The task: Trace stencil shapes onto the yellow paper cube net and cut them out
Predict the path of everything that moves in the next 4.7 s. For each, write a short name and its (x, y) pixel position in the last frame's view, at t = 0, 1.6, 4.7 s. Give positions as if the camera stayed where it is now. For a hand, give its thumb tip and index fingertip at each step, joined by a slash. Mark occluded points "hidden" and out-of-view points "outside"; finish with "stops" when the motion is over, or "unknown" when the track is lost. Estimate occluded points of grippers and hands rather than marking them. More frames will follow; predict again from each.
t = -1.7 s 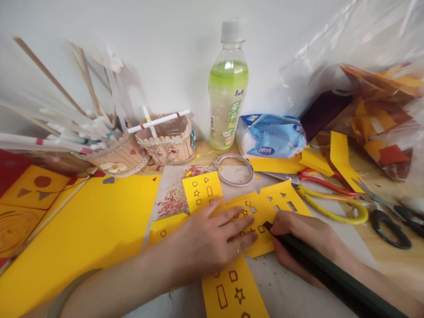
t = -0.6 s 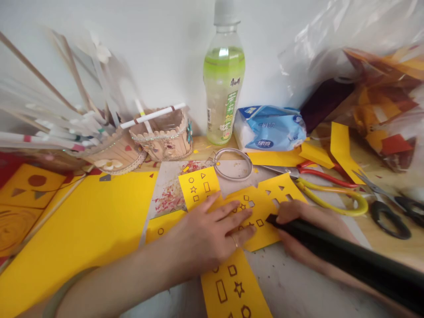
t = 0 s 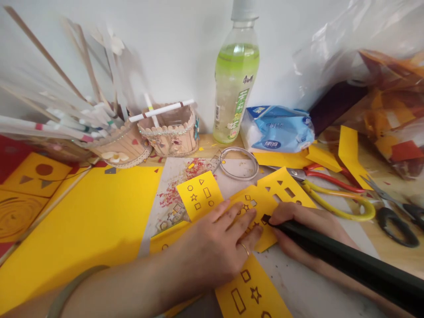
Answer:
yellow paper cube net with drawn shapes: (227, 233) (223, 235) (247, 205)
black craft knife: (341, 257) outside hidden
left hand: (252, 244)/(260, 226) (263, 254)/(255, 233) (240, 253)/(250, 242)
right hand: (276, 226)/(277, 229) (324, 227)/(327, 228) unknown

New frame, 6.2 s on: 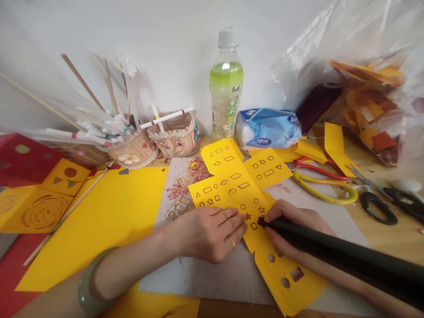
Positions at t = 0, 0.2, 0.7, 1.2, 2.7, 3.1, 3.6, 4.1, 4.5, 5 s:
black craft knife: (338, 254) (345, 237) (365, 204) (370, 208) (331, 220) (305, 226) (295, 228) (291, 230) (285, 232) (285, 235)
left hand: (240, 234)/(247, 226) (241, 233)/(246, 226) (249, 225)/(253, 225) (247, 219)/(250, 223) (250, 251)/(255, 231) (247, 250)/(251, 225) (248, 251)/(248, 224) stops
right hand: (268, 225)/(271, 228) (269, 221)/(271, 222) (277, 197)/(276, 199) (277, 201)/(277, 201) (270, 212)/(276, 211) (259, 223)/(263, 216) (260, 217)/(260, 216) (260, 219)/(261, 219) (262, 218)/(260, 224) (266, 225)/(263, 226)

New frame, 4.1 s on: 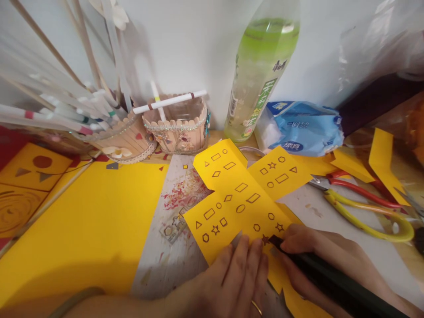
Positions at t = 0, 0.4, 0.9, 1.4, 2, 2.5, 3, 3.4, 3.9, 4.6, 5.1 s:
yellow paper cube net with drawn shapes: (254, 212) (254, 212) (254, 213) (254, 213) (265, 212) (272, 215) stops
black craft knife: (338, 287) (327, 289) (326, 291) (328, 292) (387, 271) (353, 291) (346, 295) (343, 296) (344, 298) (352, 297) (352, 294)
left hand: (264, 297)/(266, 255) (265, 299)/(266, 257) (264, 298)/(266, 257) (263, 297)/(266, 258) (265, 287)/(264, 261) (261, 273)/(261, 260) (259, 272)/(260, 259) (259, 273)/(261, 258) (257, 276)/(261, 261) stops
right hand: (284, 252)/(290, 259) (287, 252)/(288, 266) (291, 262)/(293, 272) (290, 260)/(294, 273) (329, 246)/(329, 241) (293, 251)/(292, 264) (290, 253)/(288, 265) (286, 256)/(284, 267) (291, 258)/(286, 271) (292, 258)/(292, 274) (293, 257)/(292, 269)

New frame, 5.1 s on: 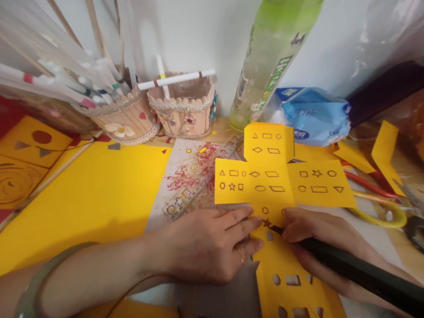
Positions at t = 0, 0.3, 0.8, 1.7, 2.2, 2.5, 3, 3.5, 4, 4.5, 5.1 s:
yellow paper cube net with drawn shapes: (273, 199) (273, 199) (251, 194) (244, 198) (245, 197) (245, 197) (245, 197) (250, 195) stops
black craft knife: (348, 267) (358, 267) outside (394, 265) (363, 265) (357, 275) (364, 278) (373, 255) (355, 261) (345, 266) (342, 271)
left hand: (254, 251)/(260, 238) (253, 250)/(259, 240) (273, 266)/(277, 239) (259, 239)/(268, 222) (260, 237)/(268, 222) (262, 237)/(268, 222) (261, 236)/(269, 222) (260, 234)/(268, 223) (256, 235)/(270, 224) (261, 235)/(270, 224) (257, 233)/(269, 222)
right hand: (291, 236)/(292, 245) (290, 239)/(291, 246) (305, 225)/(312, 221) (291, 220)/(293, 224) (286, 223)/(288, 228) (286, 228)/(293, 235) (286, 227)/(296, 238) (293, 218)/(297, 224) (291, 223)/(293, 230) (290, 224)/(293, 235) (290, 230)/(294, 243)

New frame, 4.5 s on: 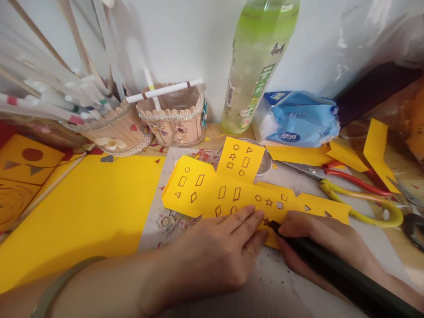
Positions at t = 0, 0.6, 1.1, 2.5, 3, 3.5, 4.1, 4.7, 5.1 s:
yellow paper cube net with drawn shapes: (243, 202) (242, 202) (243, 202) (243, 202) (243, 202) (243, 203) (243, 203) (262, 275) (257, 270)
black craft knife: (341, 274) (339, 279) (346, 280) (344, 273) (343, 275) (359, 267) (342, 283) (377, 272) (381, 253)
right hand: (285, 230)/(289, 243) (286, 236)/(290, 251) (286, 238)/(294, 258) (288, 230)/(291, 241) (287, 235)/(298, 246) (287, 228)/(295, 235) (283, 234)/(296, 244) (288, 237)/(287, 239) (289, 232)/(289, 233)

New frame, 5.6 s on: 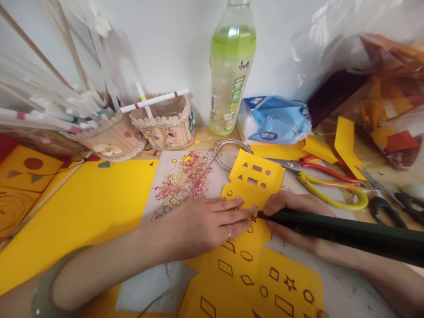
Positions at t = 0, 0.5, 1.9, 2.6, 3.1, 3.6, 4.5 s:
yellow paper cube net with drawn shapes: (242, 254) (242, 253) (242, 254) (244, 255) (249, 242) (249, 240) (248, 238)
black craft knife: (341, 231) (333, 230) (334, 235) (352, 234) outside (338, 209) (312, 225)
left hand: (234, 227)/(249, 223) (234, 228)/(249, 222) (233, 228)/(250, 222) (233, 228)/(249, 223) (237, 232)/(236, 212) (235, 234)/(240, 214) (232, 235)/(240, 211)
right hand: (269, 219)/(269, 220) (269, 219)/(270, 219) (269, 220)/(275, 220) (271, 219)/(274, 217) (310, 187)/(316, 177) (251, 202)/(252, 201) (251, 205)/(254, 209)

